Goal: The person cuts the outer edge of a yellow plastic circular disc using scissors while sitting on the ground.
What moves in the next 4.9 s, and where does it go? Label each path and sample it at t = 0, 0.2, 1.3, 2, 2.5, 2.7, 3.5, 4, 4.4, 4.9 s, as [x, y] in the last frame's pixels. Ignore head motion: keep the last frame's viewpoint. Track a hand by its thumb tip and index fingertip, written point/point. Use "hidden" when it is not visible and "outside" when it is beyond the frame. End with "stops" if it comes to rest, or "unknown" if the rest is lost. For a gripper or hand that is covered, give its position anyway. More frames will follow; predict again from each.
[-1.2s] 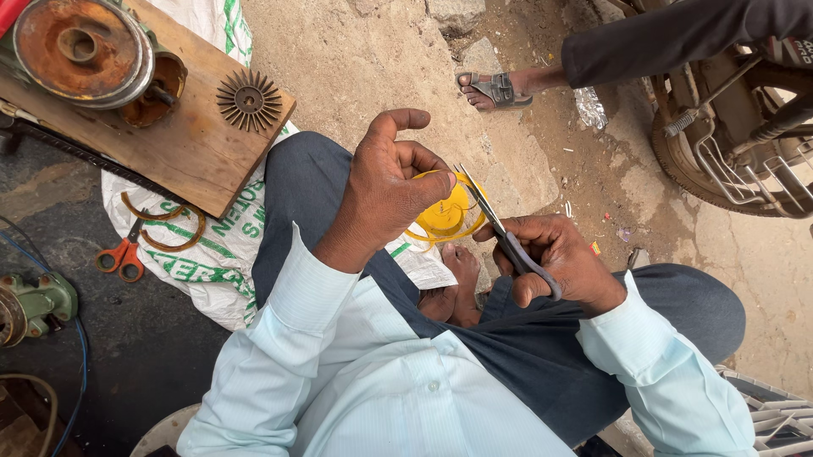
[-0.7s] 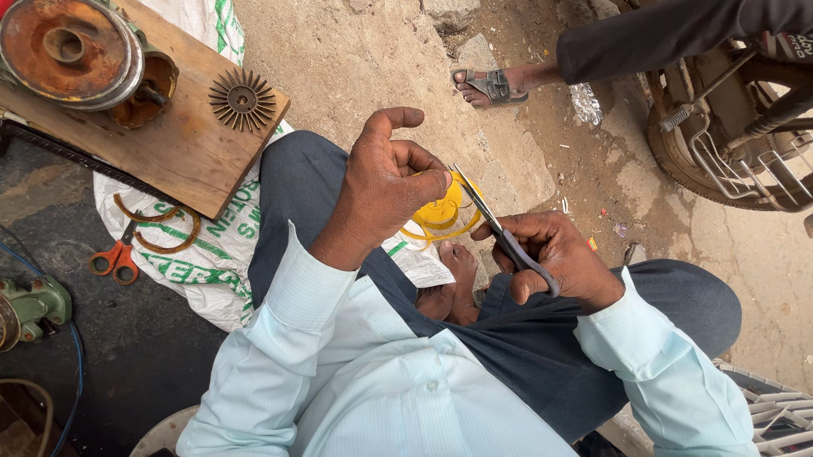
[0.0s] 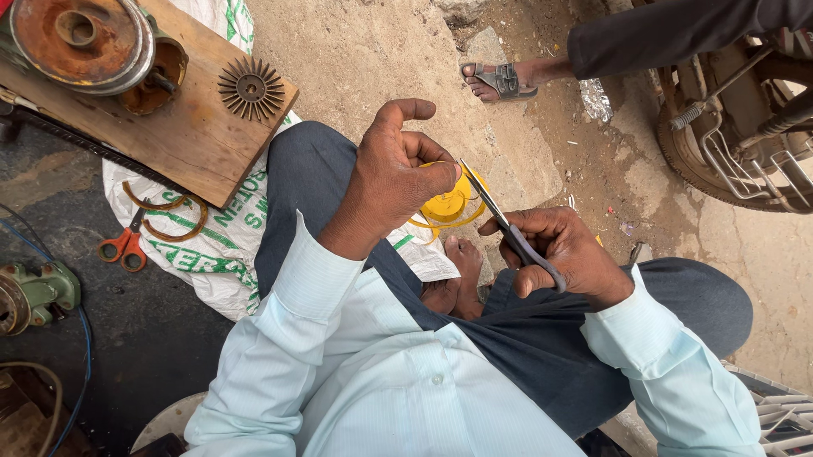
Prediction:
yellow plastic disc with ring rim: [447, 198] [451, 202] [449, 200] [440, 199] [471, 205] [486, 217] [500, 249] [508, 243] [495, 255] [475, 259]
scissors with dark grey handles: [509, 230] [509, 229] [508, 225] [529, 265] [578, 171] [584, 156] [554, 184] [558, 180] [551, 186] [525, 201]
left hand: [452, 167]/[429, 112] [454, 170]/[432, 114] [450, 168]/[429, 113] [435, 156]/[413, 108] [472, 186]/[455, 125] [480, 197]/[462, 140] [499, 219]/[489, 168] [494, 219]/[483, 169] [508, 227]/[495, 164] [494, 224]/[490, 173]
right hand: [524, 294]/[486, 235] [526, 293]/[486, 232] [522, 293]/[485, 231] [560, 333]/[505, 270] [532, 216]/[547, 169] [539, 201]/[545, 162] [533, 248]/[521, 192] [518, 244]/[524, 183] [510, 241]/[518, 194] [500, 255]/[498, 202]

